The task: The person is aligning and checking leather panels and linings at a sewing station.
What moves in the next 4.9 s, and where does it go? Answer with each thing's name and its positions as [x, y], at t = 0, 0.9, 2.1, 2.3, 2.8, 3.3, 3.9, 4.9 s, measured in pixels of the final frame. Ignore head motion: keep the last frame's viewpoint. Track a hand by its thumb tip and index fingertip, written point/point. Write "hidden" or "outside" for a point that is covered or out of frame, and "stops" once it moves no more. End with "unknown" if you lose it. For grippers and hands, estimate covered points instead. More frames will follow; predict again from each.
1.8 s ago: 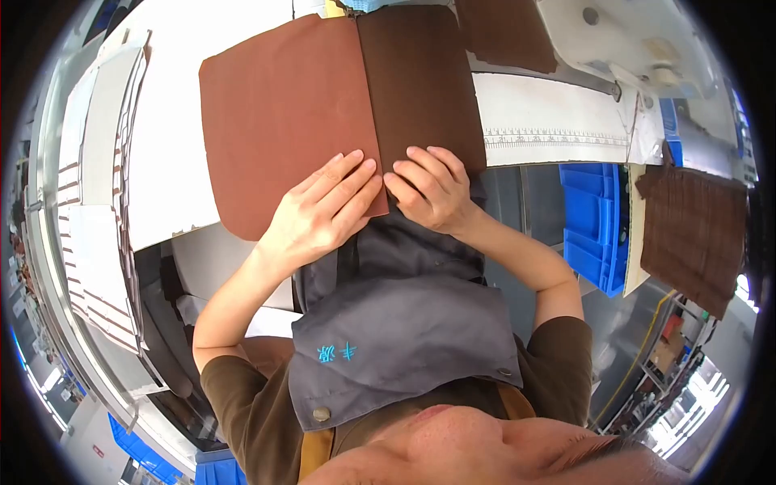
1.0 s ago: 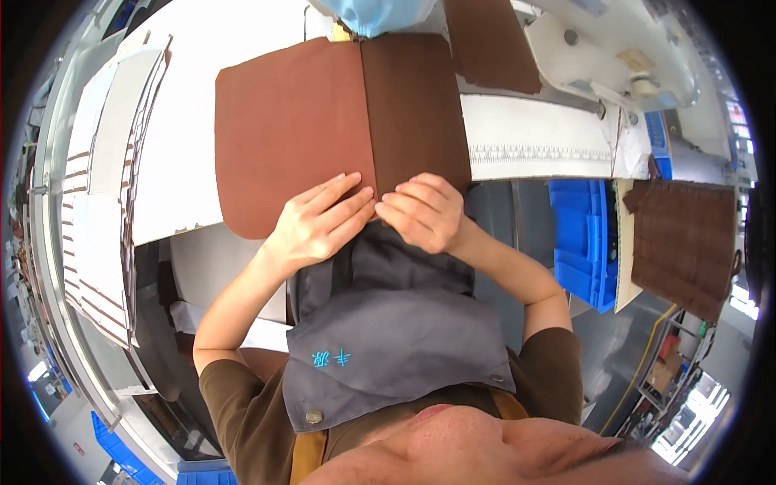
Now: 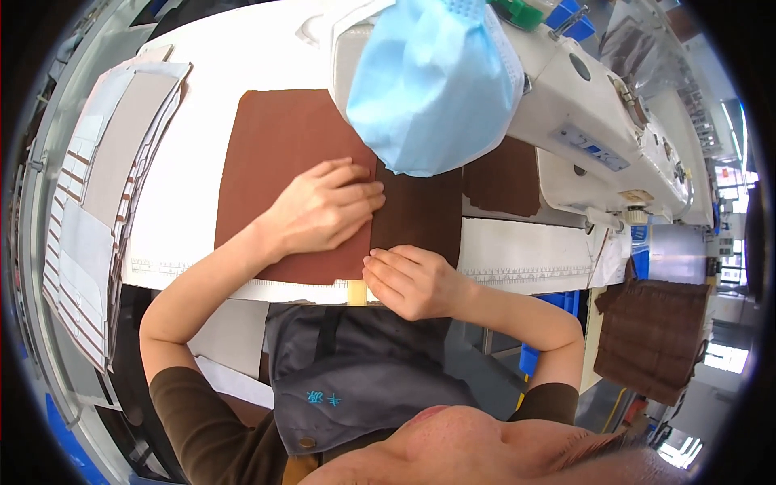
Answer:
reddish-brown leather panel: [297, 188] [296, 126] [305, 93] [310, 96] [233, 195] [230, 307] [186, 327] [187, 360]
dark brown lining panel: [418, 206] [385, 176] hidden hidden [289, 111] [208, 226] [179, 365] [172, 379]
reddish-brown leather panel: [85, 255] [85, 255] [85, 255] [85, 255] [85, 255] [85, 255] [85, 255] [103, 241]
dark brown lining panel: [502, 179] [502, 179] [502, 179] [502, 179] [502, 179] [502, 179] [502, 179] [520, 171]
left hand: [366, 214]/[376, 196] [338, 206]/[355, 199] [350, 80]/[357, 77] [357, 36]/[355, 30] [216, 95]/[200, 114] [199, 296]/[175, 297] [168, 368]/[165, 359] [75, 275]/[75, 292]
right hand: [382, 282]/[375, 271] [384, 205]/[382, 200] [501, 158]/[505, 146] [499, 159]/[505, 151] [407, 237]/[415, 219] [284, 259]/[285, 215] [274, 358]/[253, 342] [534, 177]/[539, 178]

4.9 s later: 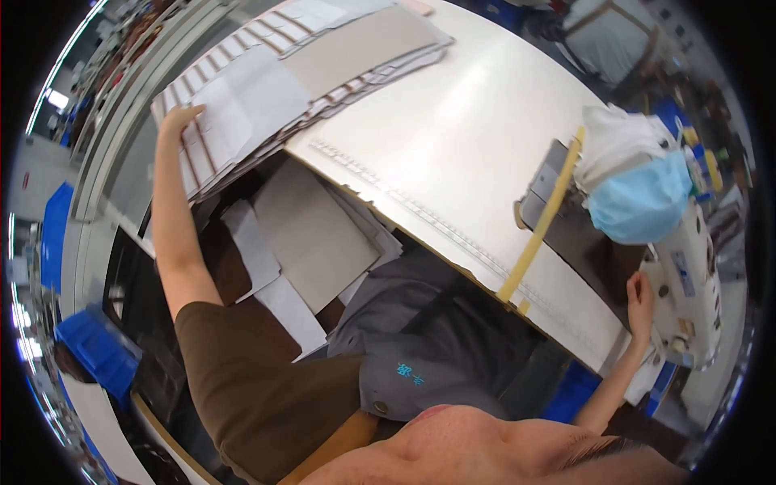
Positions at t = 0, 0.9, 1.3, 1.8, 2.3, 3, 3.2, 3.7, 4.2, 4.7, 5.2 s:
reddish-brown leather panel: [249, 107] [240, 91] [398, 152] [440, 213] [469, 231] [468, 229] [468, 231] [487, 217] [489, 219] [490, 216] [478, 212]
dark brown lining panel: [621, 273] [574, 292] [557, 277] [553, 280] [553, 283] [555, 285] [553, 286] [560, 267] [561, 277] [565, 272] [562, 265]
left hand: [200, 112]/[184, 125] [194, 73]/[187, 65] [470, 137]/[491, 122] [513, 174]/[508, 166] [533, 185]/[548, 196] [527, 181]/[546, 196] [532, 182]/[551, 195] [479, 305]/[499, 295] [479, 305]/[492, 303] [481, 306]/[493, 304] [529, 238]/[545, 230]
right hand: [628, 282]/[631, 284] [558, 280]/[581, 252] [538, 248]/[554, 219] [541, 239]/[559, 212] [545, 239]/[556, 216] [546, 240]/[557, 218] [550, 235]/[560, 214] [500, 311]/[506, 304] [500, 316]/[501, 318] [500, 320]/[504, 311] [499, 318]/[503, 309]

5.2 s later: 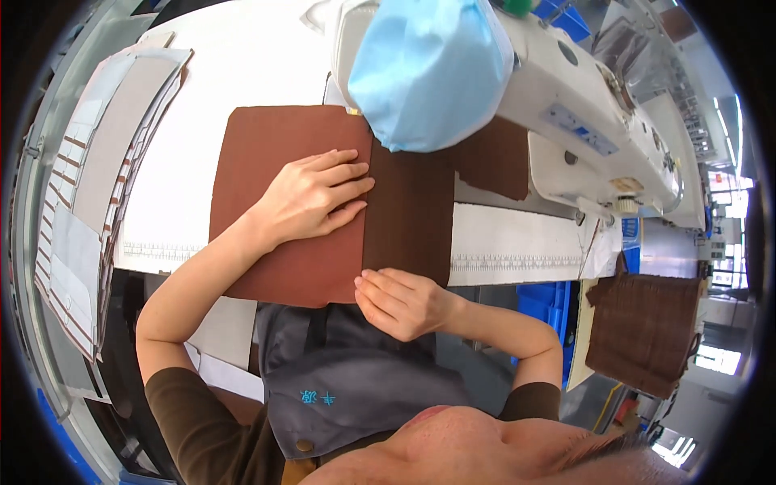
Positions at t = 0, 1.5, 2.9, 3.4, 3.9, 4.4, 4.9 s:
reddish-brown leather panel: [292, 204] [296, 107] [311, 85] [222, 205] [200, 288] [220, 362] [220, 362]
dark brown lining panel: [410, 209] [387, 172] hidden [285, 153] [197, 336] [216, 399] [222, 395]
reddish-brown leather panel: [76, 252] [76, 252] [76, 252] [76, 252] [76, 252] [76, 252] [90, 242]
dark brown lining panel: [492, 158] [492, 158] [471, 184] [453, 204] [453, 204] [453, 204] [398, 219]
left hand: [356, 199]/[368, 180] [331, 180]/[352, 175] [353, 17]/[343, 9] [186, 127]/[181, 117] [184, 353]/[177, 340] [187, 389]/[170, 401] [60, 277]/[63, 279]
right hand: [371, 303]/[369, 293] [382, 172]/[381, 167] [502, 189]/[505, 182] [333, 245]/[336, 211] [248, 385]/[214, 360] [393, 206]/[382, 185] [392, 250]/[374, 226]

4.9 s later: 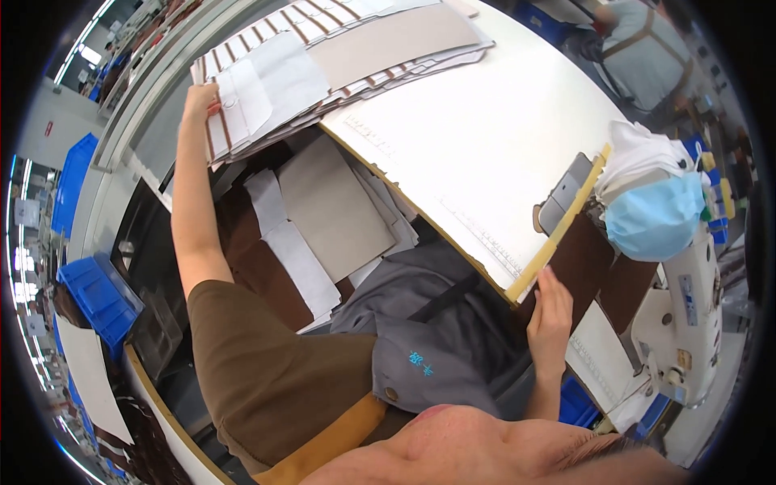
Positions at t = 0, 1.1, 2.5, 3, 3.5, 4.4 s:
reddish-brown leather panel: [269, 87] [468, 182] [488, 225] [489, 224] [487, 223] [509, 220]
left hand: [216, 84]/[216, 89] [545, 176]/[554, 165] [551, 191]/[568, 208] [550, 191]/[566, 208] [550, 190]/[567, 208] [487, 301]/[499, 301]
right hand: [541, 294]/[545, 270] [554, 251]/[577, 222] [557, 246]/[574, 225] unknown

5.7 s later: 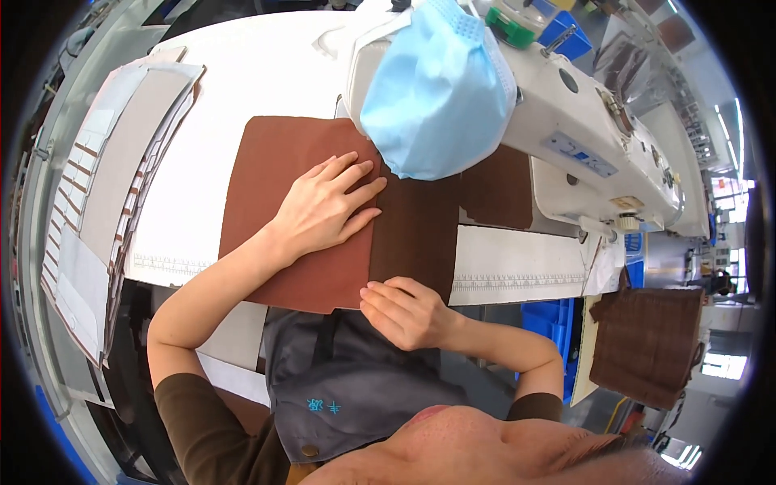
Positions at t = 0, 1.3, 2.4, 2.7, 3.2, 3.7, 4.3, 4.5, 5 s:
reddish-brown leather panel: [301, 216] [307, 129] [304, 91] [313, 102] [224, 100] [212, 295] [218, 274] [222, 311] [234, 366]
dark brown lining panel: [416, 224] [401, 195] [386, 156] [348, 110] [290, 48] [239, 204] [217, 228] [214, 311] [222, 412]
dark brown lining panel: [497, 190] [497, 190] [504, 198] [503, 197] [445, 244] [431, 248] stops
left hand: [374, 209]/[378, 184] [341, 204]/[361, 199] [347, 151]/[367, 153] [300, 63]/[285, 47] [181, 89]/[176, 84] [177, 313]/[172, 298] [230, 337]/[215, 315] [225, 333]/[217, 312] [223, 395]/[215, 400]
right hand: [376, 311]/[373, 304] [386, 207]/[385, 204] [511, 191]/[516, 192] [521, 185]/[527, 184] [429, 245]/[444, 237] [250, 273]/[261, 239] [256, 292]/[260, 279] [263, 361]/[248, 352] [293, 331]/[279, 320]

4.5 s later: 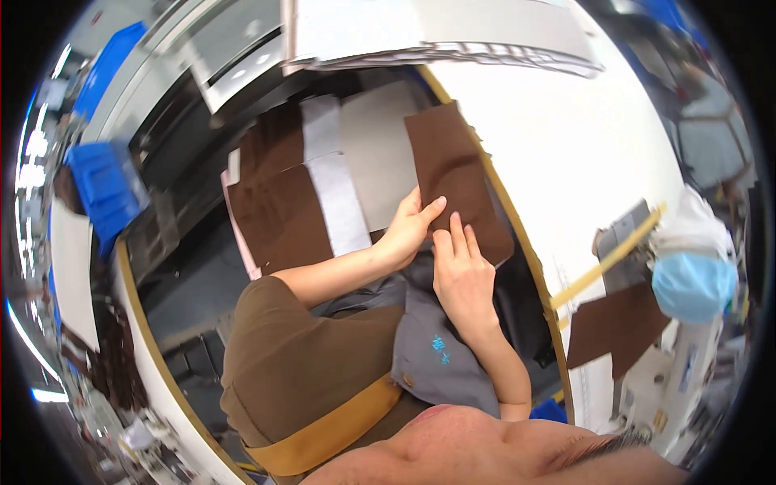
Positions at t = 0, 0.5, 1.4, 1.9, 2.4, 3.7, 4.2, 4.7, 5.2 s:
reddish-brown leather panel: [417, 178] [336, 211] stops
dark brown lining panel: [455, 179] [274, 224] [286, 216] stops
reddish-brown leather panel: [358, 24] [358, 24] [358, 24] [342, 19] [335, 2] [525, 203] [530, 222] [532, 220] [528, 215]
dark brown lining panel: [615, 327] [615, 327] [599, 297] hidden hidden [603, 302] [601, 307] [601, 306] [602, 299]
left hand: [436, 199]/[435, 178] [291, 215]/[278, 210] [283, 21]/[263, 28] [287, 23]/[268, 25] [263, 10]/[259, 13] [589, 204]/[590, 194] [606, 217]/[614, 236] [604, 212]/[614, 234] [592, 232]/[603, 246]
right hand: [437, 249]/[444, 232] [505, 263]/[511, 247] [573, 299]/[582, 281] unknown

